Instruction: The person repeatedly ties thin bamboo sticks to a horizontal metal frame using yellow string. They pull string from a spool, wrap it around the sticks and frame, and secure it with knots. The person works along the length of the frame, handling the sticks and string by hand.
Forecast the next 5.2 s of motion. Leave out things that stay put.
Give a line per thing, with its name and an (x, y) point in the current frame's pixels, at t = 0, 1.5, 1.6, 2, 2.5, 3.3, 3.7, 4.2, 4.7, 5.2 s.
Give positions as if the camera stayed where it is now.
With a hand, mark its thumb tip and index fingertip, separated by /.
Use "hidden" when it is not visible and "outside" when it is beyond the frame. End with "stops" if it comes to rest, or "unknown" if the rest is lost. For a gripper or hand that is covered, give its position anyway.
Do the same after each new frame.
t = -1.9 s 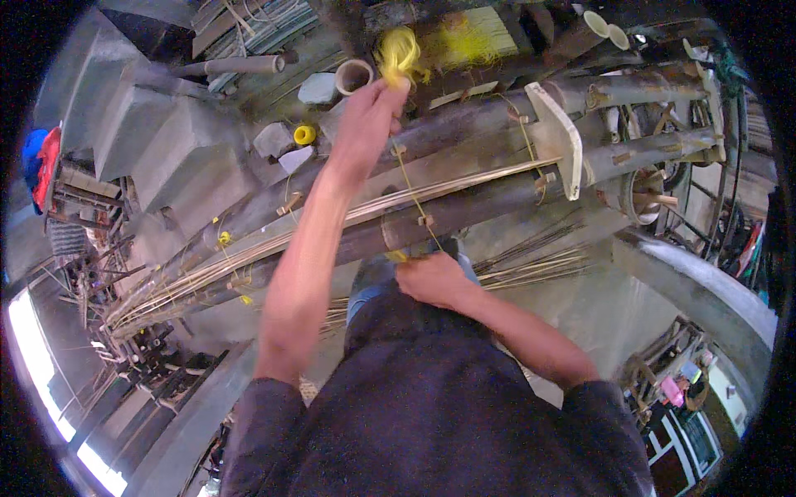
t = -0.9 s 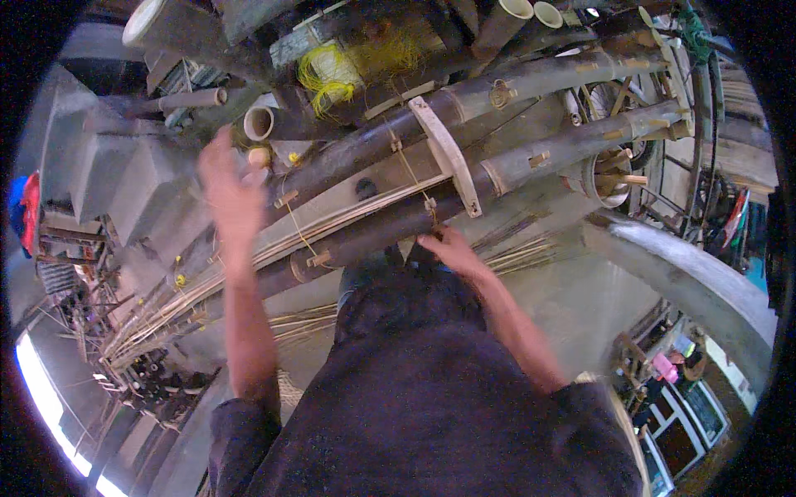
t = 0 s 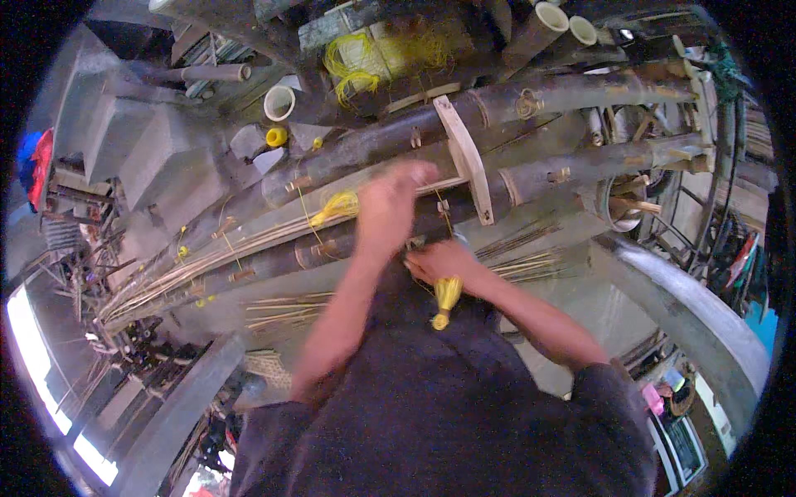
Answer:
yellow string bundle: hidden (212, 247) (210, 253) (218, 175) hidden hidden hidden hidden hidden hidden
yellow string bundle: hidden hidden (146, 157) (249, 322) hidden hidden hidden hidden hidden hidden
yellow string bundle: (336, 207) (289, 158) (289, 158) (289, 158) (289, 158) (289, 158) (289, 158) hidden hidden hidden
left hand: (419, 171)/(427, 171) (248, 244)/(246, 244) (246, 250)/(245, 249) (207, 168)/(223, 182) (161, 197)/(171, 180) (197, 271)/(200, 262) (185, 195)/(193, 196) (123, 263)/(129, 259) (136, 294)/(139, 289) (153, 313)/(157, 310)
right hand: (414, 275)/(427, 273) (219, 172)/(234, 171) (231, 276)/(239, 269) (271, 316)/(277, 312) (237, 312)/(241, 298) (208, 319)/(218, 318) (208, 314)/(214, 308) (172, 283)/(176, 277) (180, 277)/(185, 269) (162, 299)/(168, 294)

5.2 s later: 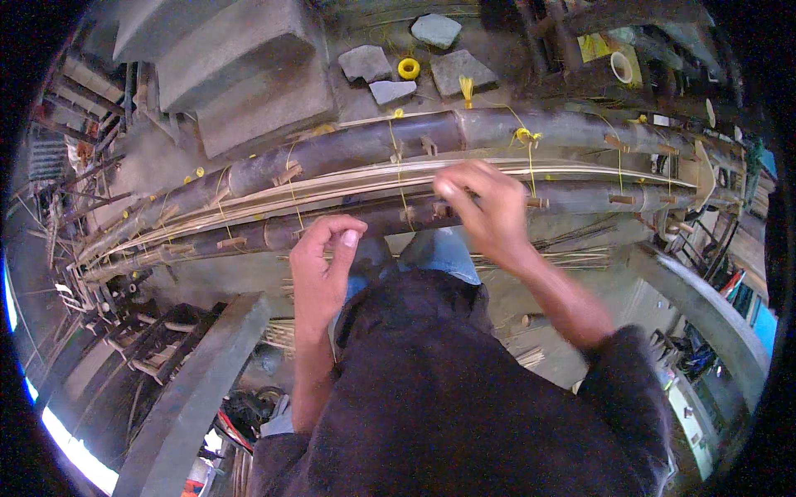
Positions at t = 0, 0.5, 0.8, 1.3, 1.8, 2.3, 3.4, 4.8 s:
yellow string bundle: (411, 229) (411, 229) (411, 229) (411, 229) (286, 114) (360, 54) (378, 100) (378, 100)
yellow string bundle: (398, 114) (398, 114) (398, 114) (398, 114) (365, 198) (335, 285) hidden hidden
left hand: (351, 230)/(355, 226) (365, 193)/(372, 184) (325, 215)/(336, 209) (296, 211)/(302, 203) (410, 180)/(403, 176) (395, 146)/(396, 153) (247, 196)/(255, 179) (277, 87)/(278, 83)
right hand: (443, 197)/(444, 190) (450, 214)/(460, 211) (443, 166)/(459, 162) (397, 260)/(401, 258) (360, 91)/(361, 85) (376, 284)/(374, 277) (356, 267)/(360, 260) (300, 360)/(289, 302)

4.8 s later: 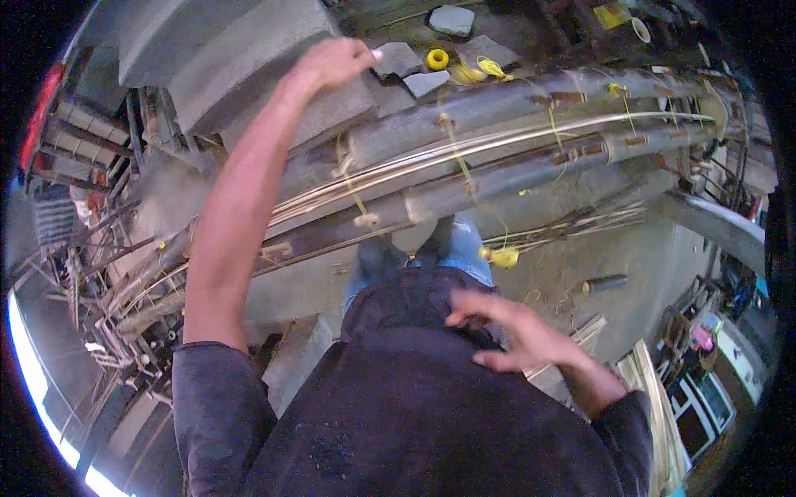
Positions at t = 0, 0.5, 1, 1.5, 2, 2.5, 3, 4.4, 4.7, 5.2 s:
yellow string bundle: (501, 257) (243, 207) (362, 205) (497, 212) (497, 212) (284, 294) (241, 88) hidden hidden hidden
yellow string bundle: hidden hidden (352, 160) (297, 40) (219, 191) hidden hidden hidden hidden hidden
yellow string bundle: hidden hidden hidden hidden hidden hidden hidden (394, 219) (394, 219) (326, 278)
left hand: (384, 53)/(371, 55) (364, 185)/(358, 179) (349, 172)/(358, 178) (302, 53)/(304, 46) (201, 162)/(207, 146) (246, 223)/(250, 207) (272, 222)/(272, 219) (187, 171)/(198, 147) (127, 232)/(132, 214) (219, 255)/(213, 244)
right hand: (480, 341)/(453, 278) (221, 154)/(245, 144) (353, 271)/(361, 268) (369, 305)/(352, 279) (318, 205)/(307, 196) (237, 284)/(238, 277) (228, 210)/(240, 211) (378, 325)/(377, 319) (304, 328)/(305, 309) (175, 300)/(175, 291)

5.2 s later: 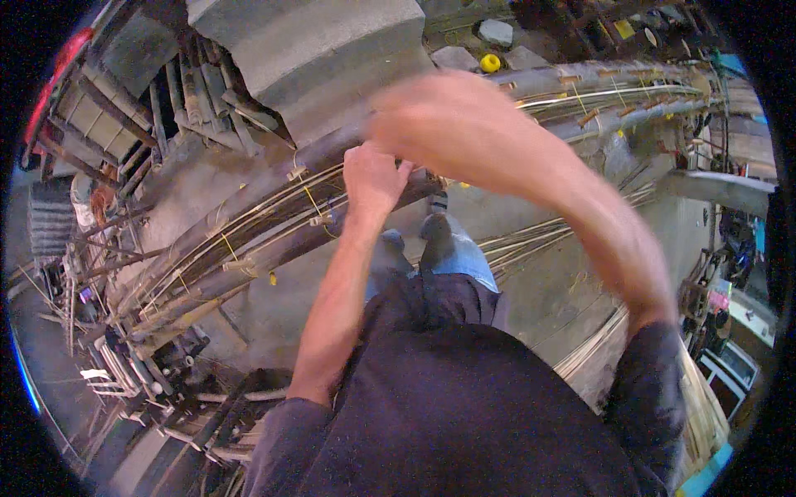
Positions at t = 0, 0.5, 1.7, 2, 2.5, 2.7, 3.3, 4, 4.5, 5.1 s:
yellow string bundle: (510, 190) (453, 252) (373, 230) stops
yellow string bundle: hidden hidden (250, 178) (278, 146) (338, 90) (356, 66) (276, 153) (261, 146) (273, 143) (310, 85)
yellow string bundle: hidden hidden hidden (294, 281) (331, 258) hidden hidden hidden hidden (357, 269)
left hand: (410, 147)/(403, 131) (400, 146)/(394, 144) (314, 187)/(311, 180) (301, 190)/(302, 189) (293, 105)/(285, 124) (284, 121)/(278, 145) (212, 166)/(219, 189) (211, 166)/(218, 191) (215, 169)/(223, 195) (279, 88)/(286, 97)
right hand: (402, 150)/(401, 142) (400, 194)/(408, 187) (245, 130)/(254, 124) (304, 283)/(312, 281) (347, 283)/(334, 270) (353, 168)/(346, 156) (326, 133)/(327, 135) (310, 152)/(315, 148) (299, 172)/(296, 162) (348, 246)/(351, 252)

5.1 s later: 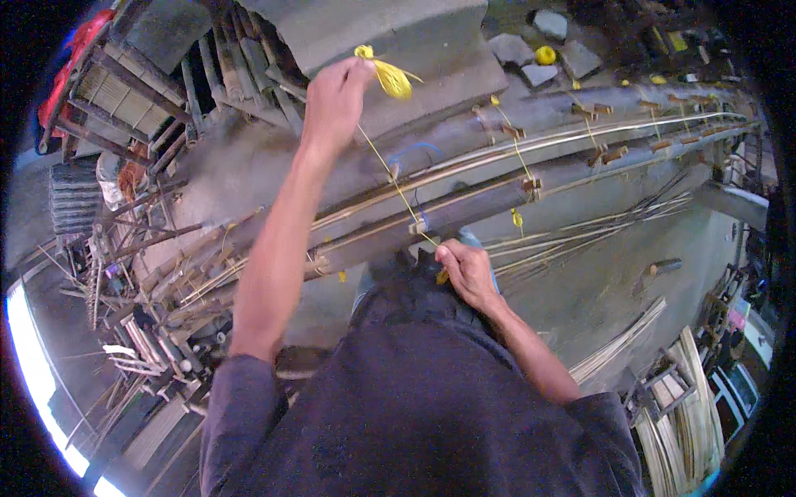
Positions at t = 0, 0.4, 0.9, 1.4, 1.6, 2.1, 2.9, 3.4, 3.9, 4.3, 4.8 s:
yellow string bundle: (389, 76) (339, 92) (272, 276) (318, 226) (381, 156) (268, 186) (387, 96) (395, 113) (369, 85) (441, 155) (400, 96)
yellow string bundle: (443, 273) (428, 246) (428, 246) (428, 246) (428, 246) (428, 246) (426, 246) (425, 245) (428, 254) (431, 264) (438, 285)
left hand: (370, 82)/(373, 91) (332, 85)/(335, 103) (283, 222)/(318, 227) (321, 178)/(352, 176) (374, 111)/(394, 137) (264, 157)/(288, 143) (386, 79)/(384, 90) (374, 106)/(367, 118) (354, 87)/(366, 96) (406, 131)/(398, 146) (379, 98)/(371, 97)
right hand: (437, 252)/(438, 256) (435, 154)/(438, 142) (442, 165)/(448, 161) (412, 148)/(412, 132) (443, 241)/(445, 225) (426, 159)/(427, 151) (404, 149)/(409, 137) (420, 226)/(420, 209) (407, 264)/(406, 258) (416, 271)/(425, 273) (467, 264)/(460, 262)

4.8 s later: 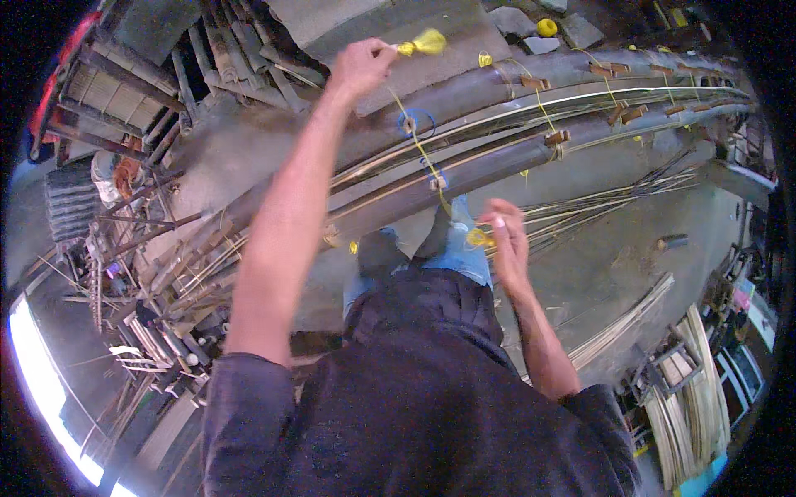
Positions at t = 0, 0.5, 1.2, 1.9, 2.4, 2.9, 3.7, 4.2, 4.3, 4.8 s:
yellow string bundle: (423, 43) (284, 158) (284, 158) (284, 158) hidden hidden hidden hidden hidden hidden
yellow string bundle: (480, 237) (244, 322) (244, 322) (244, 322) (244, 322) (244, 322) (244, 322) hidden hidden hidden
yellow string bundle: hidden (323, 296) (203, 245) (299, 214) (321, 216) (292, 208) (252, 197) (298, 108) (272, 144) hidden
yellow string bundle: hidden hidden hidden (279, 161) (279, 161) (279, 161) (346, 258) (462, 196) stops
left hand: (395, 50)/(385, 52) (298, 189)/(295, 173) (304, 200)/(281, 174) (256, 198)/(243, 180) (329, 225)/(326, 210) (331, 284)/(327, 266) (307, 195)/(308, 198) (280, 115)/(285, 126) (229, 141)/(245, 141) (256, 227)/(260, 221)
right hand: (493, 226)/(485, 225) (342, 259)/(343, 252) (223, 249)/(224, 226) (332, 228)/(321, 209) (333, 230)/(326, 226) (361, 265)/(363, 270) (313, 269)/(322, 267) (329, 316)/(311, 285) (314, 326)/(300, 285) (133, 242)/(147, 226)

